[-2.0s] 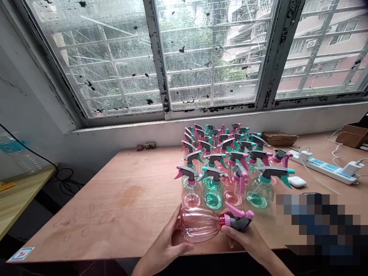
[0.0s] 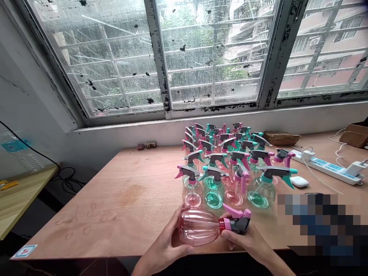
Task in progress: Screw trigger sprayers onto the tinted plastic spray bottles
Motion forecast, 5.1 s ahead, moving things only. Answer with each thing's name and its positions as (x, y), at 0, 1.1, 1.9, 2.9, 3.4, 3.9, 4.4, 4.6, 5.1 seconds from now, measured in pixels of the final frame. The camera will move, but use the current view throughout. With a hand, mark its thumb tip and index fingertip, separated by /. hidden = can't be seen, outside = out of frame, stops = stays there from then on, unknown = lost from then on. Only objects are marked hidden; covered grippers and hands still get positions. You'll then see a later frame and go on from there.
left hand: (193, 250)/(185, 203) (193, 247)/(183, 201) (193, 249)/(185, 202) (190, 248)/(182, 200) (192, 244)/(183, 200) (192, 241)/(185, 201) (193, 242)/(185, 201) (190, 237)/(183, 200) (192, 240)/(184, 201)

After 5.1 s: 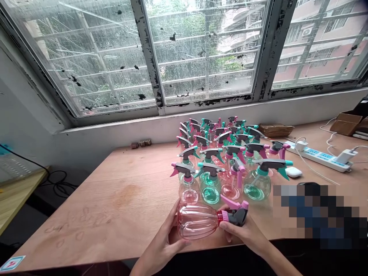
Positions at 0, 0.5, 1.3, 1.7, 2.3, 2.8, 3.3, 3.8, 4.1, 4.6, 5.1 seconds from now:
left hand: (189, 239)/(180, 199) (193, 257)/(185, 204) (193, 252)/(182, 200) (192, 253)/(181, 201) (189, 243)/(180, 200) (190, 249)/(180, 201) (191, 249)/(181, 202) (190, 246)/(181, 201) (191, 245)/(183, 201) (190, 250)/(186, 205) (185, 244)/(185, 204)

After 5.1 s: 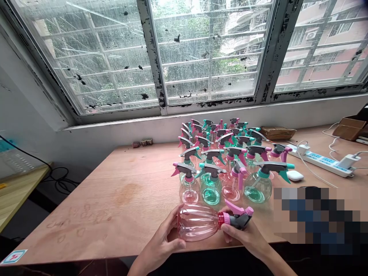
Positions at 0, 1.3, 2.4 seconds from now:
left hand: (185, 243)/(185, 204) (188, 242)/(179, 198) (187, 240)/(179, 200)

